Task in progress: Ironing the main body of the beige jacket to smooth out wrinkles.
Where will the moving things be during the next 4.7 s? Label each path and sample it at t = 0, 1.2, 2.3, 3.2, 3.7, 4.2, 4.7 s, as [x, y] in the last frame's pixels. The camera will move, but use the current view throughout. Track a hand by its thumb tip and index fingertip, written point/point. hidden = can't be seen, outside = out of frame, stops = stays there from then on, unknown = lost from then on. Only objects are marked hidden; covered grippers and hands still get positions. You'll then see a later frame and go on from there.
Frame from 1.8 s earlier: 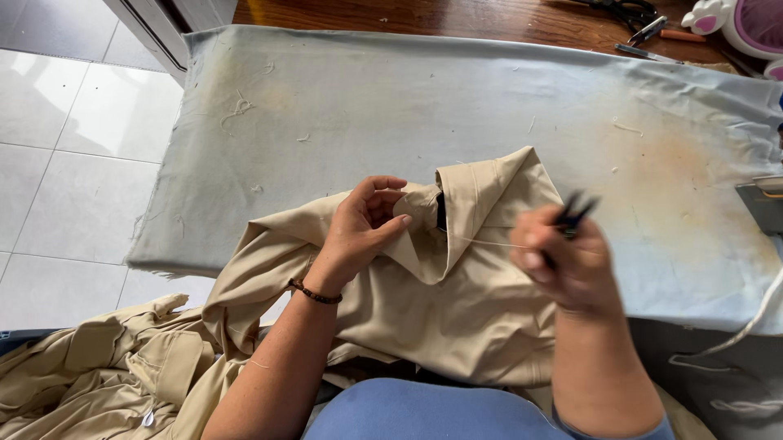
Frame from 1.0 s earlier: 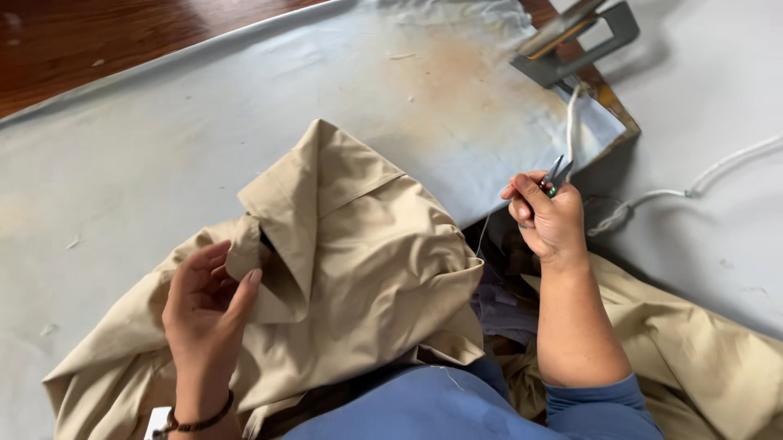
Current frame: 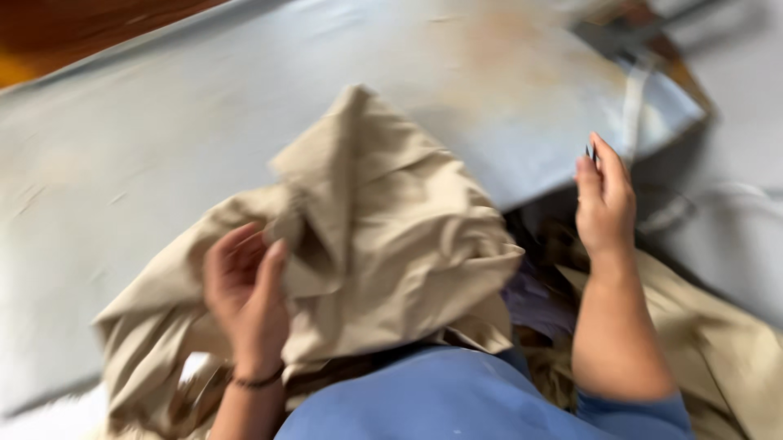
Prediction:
beige jacket: [355, 244] [322, 277] [338, 312] [261, 276] outside outside outside
small thread snips: [590, 153] [275, 230] [469, 119] hidden hidden hidden hidden
left hand: [280, 252]/[252, 236] [281, 248]/[268, 244] [252, 320]/[285, 287] [223, 319]/[207, 311] unknown
right hand: [588, 169]/[595, 146] [291, 237]/[291, 224] [459, 145]/[469, 107] [258, 187]/[249, 192] unknown

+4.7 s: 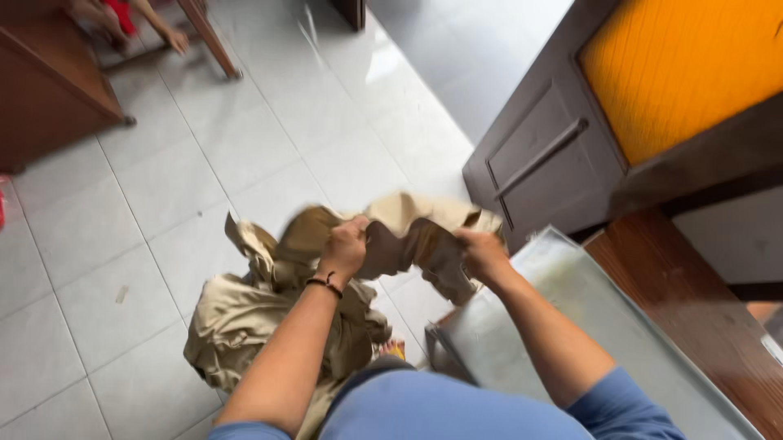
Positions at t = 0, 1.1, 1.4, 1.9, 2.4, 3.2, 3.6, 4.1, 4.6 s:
beige jacket: [404, 238] [442, 259] [551, 229] outside outside outside [662, 433] [681, 439] outside
left hand: [366, 236]/[372, 242] [484, 217]/[479, 236] [720, 336]/[675, 322] outside outside [564, 388]/[543, 352] [596, 353]/[580, 321] [604, 348]/[583, 318] [604, 343]/[557, 319]
right hand: [465, 259]/[449, 248] [452, 286]/[467, 238] [495, 269]/[512, 251] outside outside outside outside outside outside

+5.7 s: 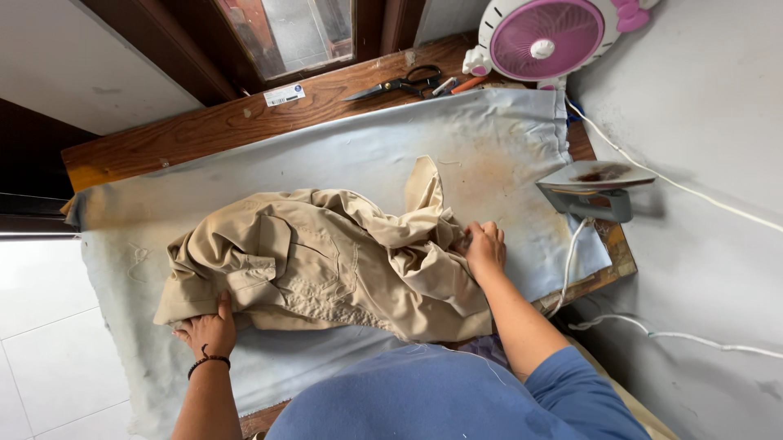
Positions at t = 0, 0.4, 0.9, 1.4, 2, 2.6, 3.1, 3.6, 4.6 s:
beige jacket: [336, 263] [332, 263] [335, 261] [306, 267] [340, 237] [330, 246] stops
small thread snips: hidden hidden [487, 162] [477, 113] stops
left hand: [229, 289]/[206, 320] [230, 291]/[205, 319] [230, 288]/[208, 316] [133, 285]/[142, 278] [153, 305]/[151, 313] [135, 322]/[128, 329] [136, 326]/[110, 328] [273, 267]/[259, 261] [277, 299]/[269, 283]
right hand: [458, 252]/[469, 244] [467, 256]/[471, 251] [476, 178]/[490, 173] [466, 238]/[451, 227] [358, 255]/[357, 232] [368, 222]/[370, 219] [335, 231]/[339, 228] [320, 224]/[318, 221] [374, 168]/[379, 165]

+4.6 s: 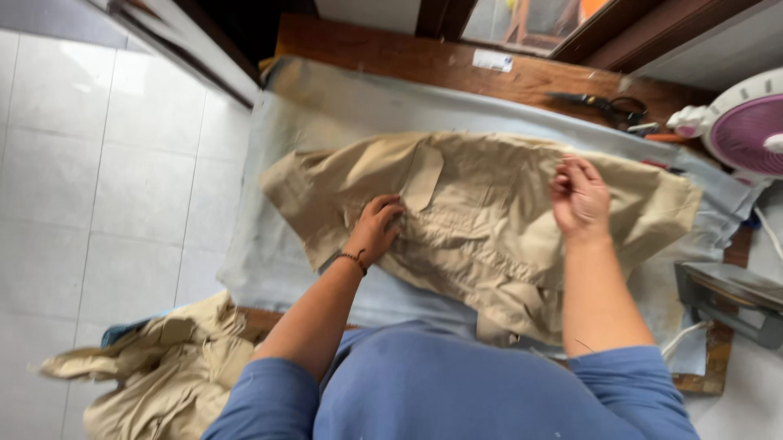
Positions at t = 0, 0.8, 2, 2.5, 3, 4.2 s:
beige jacket: [471, 220] [479, 221] [472, 223] [479, 227] [480, 221] [478, 204]
left hand: [398, 237]/[401, 220] [333, 219]/[336, 220] [332, 259]/[336, 258] [329, 263]/[334, 254] [320, 243]/[320, 242] [380, 214]/[369, 204]
right hand: [561, 170]/[570, 170] [540, 437]/[531, 427] [507, 319]/[514, 309] [482, 269]/[495, 264] [523, 305]/[528, 301] [552, 284]/[605, 279]

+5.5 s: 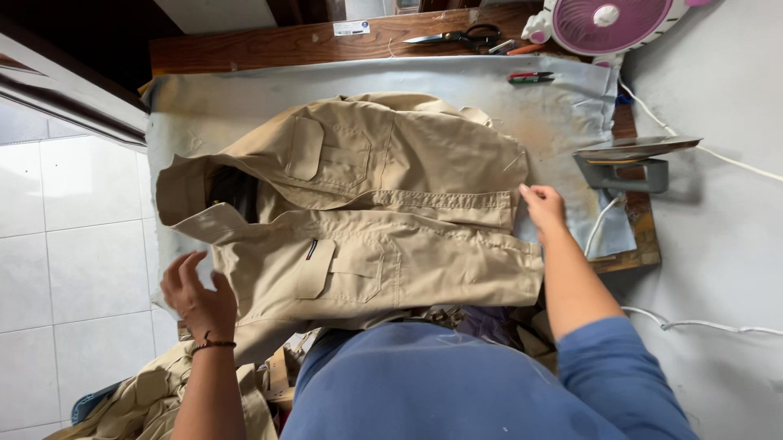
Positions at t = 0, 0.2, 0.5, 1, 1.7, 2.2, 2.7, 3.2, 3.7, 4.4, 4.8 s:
beige jacket: [361, 214] [362, 211] [350, 207] [364, 204] [378, 180] [367, 179] [363, 192] [362, 182] [358, 184] [367, 185] [364, 194]
left hand: [212, 283]/[201, 262] [245, 234]/[248, 222] [302, 128]/[315, 121] [408, 122]/[400, 112] [264, 78]/[257, 63] [248, 254]/[213, 251] [231, 265]/[218, 272] [222, 266]/[221, 281] [225, 274]/[219, 288] [231, 285]/[224, 304] [240, 324]/[238, 321]
right hand: [515, 192]/[528, 191] [503, 181]/[515, 167] [464, 243]/[450, 239] [472, 209]/[499, 202] [511, 136]/[533, 132] [501, 241]/[525, 234] [507, 262]/[516, 250] [531, 188]/[553, 173] [516, 251]/[533, 252] [540, 257]/[556, 257] [543, 272]/[543, 274]

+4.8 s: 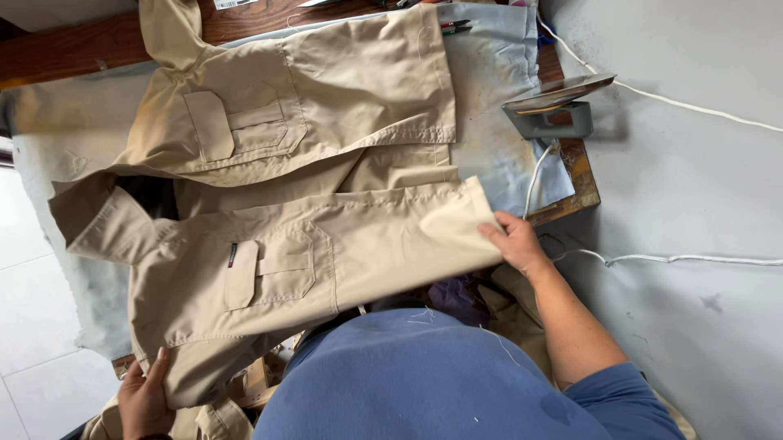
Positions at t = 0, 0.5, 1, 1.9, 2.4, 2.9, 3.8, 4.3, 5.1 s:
beige jacket: [281, 189] [287, 188] [275, 191] [289, 191] [294, 190] [299, 190] [288, 178] [286, 180] [285, 201]
left hand: [173, 353]/[173, 350] [173, 347]/[176, 358] [120, 342]/[110, 322] [181, 248]/[156, 215] [166, 245]/[122, 220] [149, 237]/[126, 232] [105, 238]/[79, 224] [294, 383]/[288, 369] [268, 367]/[253, 353]
right hand: [483, 238]/[484, 239] [473, 189]/[461, 185] [473, 150]/[470, 123] [449, 181]/[448, 166] [465, 175]/[472, 174] [455, 159]/[467, 157] [458, 144]/[461, 134] [392, 221]/[388, 198] [397, 232]/[384, 189]

